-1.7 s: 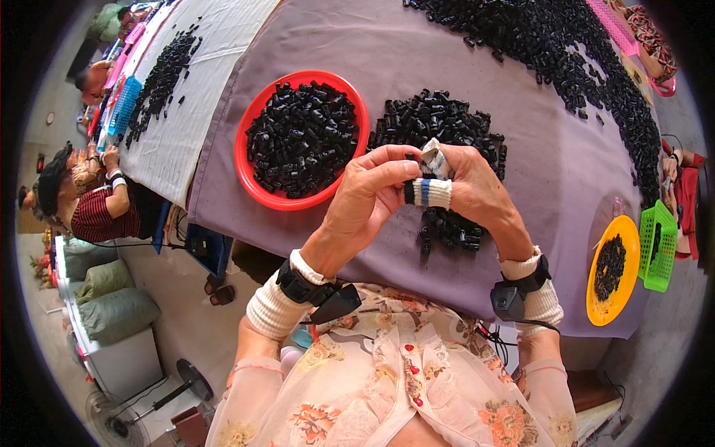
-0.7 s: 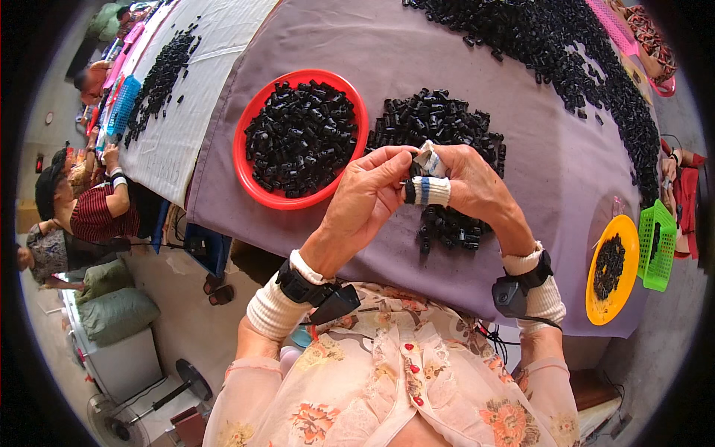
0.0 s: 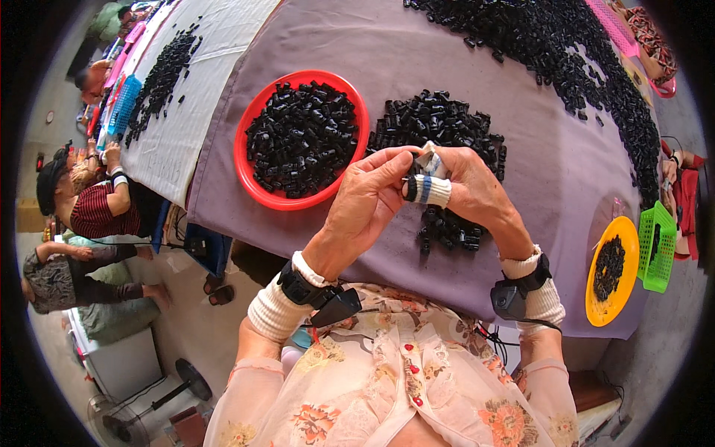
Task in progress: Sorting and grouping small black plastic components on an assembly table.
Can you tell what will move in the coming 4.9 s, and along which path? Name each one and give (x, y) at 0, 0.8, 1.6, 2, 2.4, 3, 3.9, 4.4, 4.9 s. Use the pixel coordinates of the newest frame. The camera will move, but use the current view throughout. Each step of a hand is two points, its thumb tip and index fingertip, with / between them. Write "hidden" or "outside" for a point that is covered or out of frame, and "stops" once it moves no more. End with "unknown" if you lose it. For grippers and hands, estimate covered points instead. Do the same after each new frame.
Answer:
small black plastic component: (413, 168) (413, 163) (407, 158) (402, 154) (397, 157) (402, 161) (398, 153) (396, 155) (387, 157)
left hand: (400, 154)/(418, 149) (392, 154)/(412, 147) (388, 149)/(404, 138) (381, 148)/(399, 136) (380, 147)/(396, 138) (386, 146)/(401, 140) (385, 145)/(400, 137) (379, 149)/(397, 134) (367, 145)/(391, 134)
right hand: (409, 188)/(420, 179) (408, 193)/(425, 179) (405, 174)/(421, 162) (394, 183)/(417, 167) (392, 184)/(414, 166) (396, 183)/(415, 169) (399, 185)/(414, 173) (406, 177)/(421, 170) (406, 185)/(420, 179)

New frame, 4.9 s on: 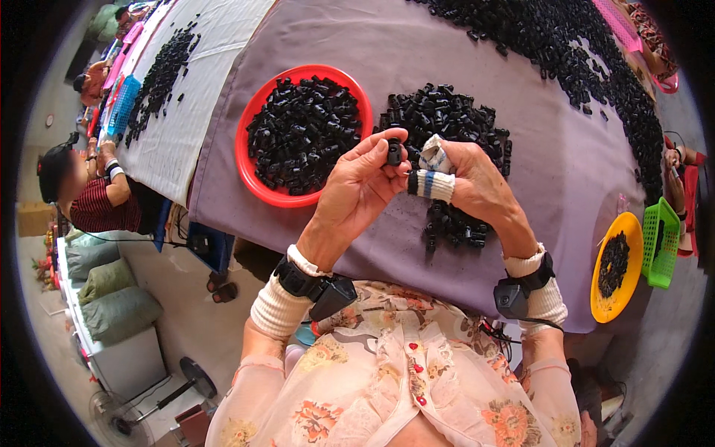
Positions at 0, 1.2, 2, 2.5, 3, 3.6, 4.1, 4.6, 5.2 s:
left hand: (373, 140)/(397, 128) (401, 173)/(404, 157) (384, 146)/(400, 135) (395, 150)/(408, 135) (409, 153)/(415, 144) (396, 152)/(409, 141) (381, 145)/(402, 130) (384, 144)/(399, 128) (380, 148)/(395, 130)
right hand: (413, 181)/(427, 175) (446, 180)/(451, 173) (405, 179)/(422, 170) (413, 176)/(426, 159) (414, 177)/(429, 161) (413, 178)/(422, 160) (411, 171)/(418, 159) (409, 172)/(417, 161) (404, 170)/(412, 157)

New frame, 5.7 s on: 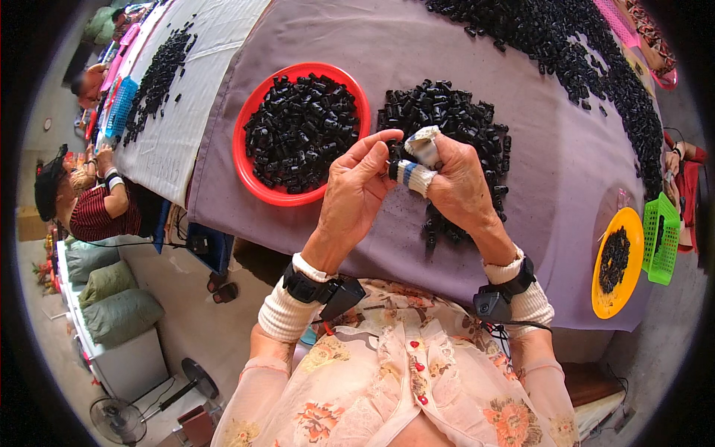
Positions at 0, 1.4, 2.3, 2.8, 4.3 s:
small black plastic component: (394, 154) (403, 160) (413, 155) (417, 152) (408, 149)
left hand: (381, 145)/(396, 131) (395, 157)/(405, 142) (399, 152)/(411, 139) (408, 156)/(414, 134) (387, 141)/(407, 127)
right hand: (398, 168)/(411, 157) (412, 176)/(423, 160) (423, 169)/(427, 162) (436, 158)/(431, 166) (405, 178)/(424, 159)

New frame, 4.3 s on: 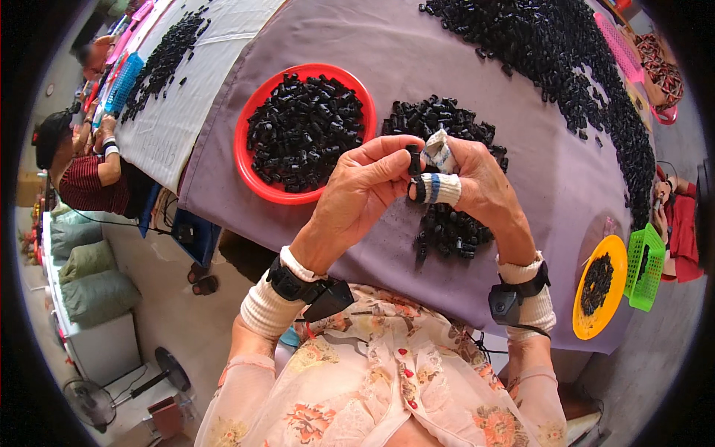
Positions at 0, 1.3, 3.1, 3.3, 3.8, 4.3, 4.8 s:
small black plastic component: hidden hidden hidden (410, 187) (415, 162) (408, 151) (413, 159)
left hand: (395, 150)/(415, 139) (404, 152)/(422, 148) (414, 199)/(408, 186) (409, 195)/(402, 186) (414, 172)/(414, 149) (393, 146)/(411, 129) (394, 147)/(418, 130)
right hand: (409, 187)/(427, 172) (415, 191)/(428, 180) (451, 195)/(464, 199) (447, 194)/(459, 197) (427, 173)/(434, 161) (419, 176)/(429, 161) (413, 194)/(434, 176)

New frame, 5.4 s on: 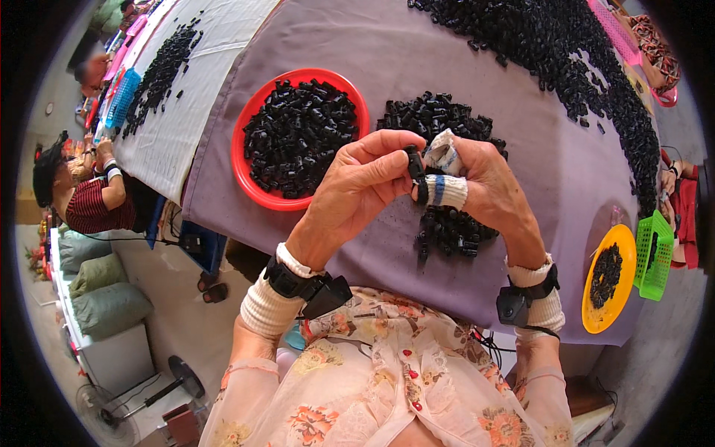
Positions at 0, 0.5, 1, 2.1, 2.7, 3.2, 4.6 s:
right hand: (415, 188)/(432, 176) (425, 178)/(436, 160) (425, 175)/(431, 164) (415, 194)/(427, 180) (411, 192)/(423, 180) (410, 194)/(424, 178) (409, 187)/(427, 168)

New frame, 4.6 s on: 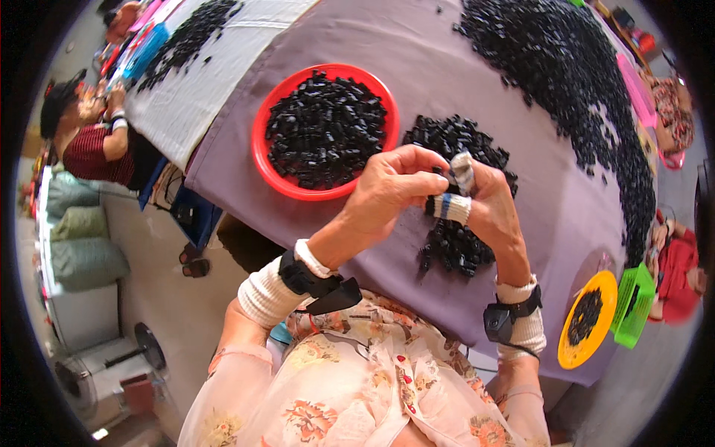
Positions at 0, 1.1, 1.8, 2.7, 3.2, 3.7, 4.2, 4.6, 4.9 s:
small black plastic component: (442, 175) (414, 180) (420, 184) (428, 184) (425, 181) (438, 180) (421, 174) (423, 181) (424, 183)
left hand: (436, 175)/(443, 163) (397, 168)/(414, 160) (411, 171)/(424, 162) (419, 170)/(433, 163) (417, 168)/(432, 160) (430, 174)/(436, 162) (412, 163)/(430, 159) stops
right hand: (433, 201)/(451, 187) (405, 204)/(422, 187) (410, 204)/(421, 193) (416, 208)/(436, 195) (416, 204)/(432, 190) (425, 203)/(441, 190) (421, 193)/(436, 186) (418, 200)/(433, 189) (417, 201)/(429, 189)

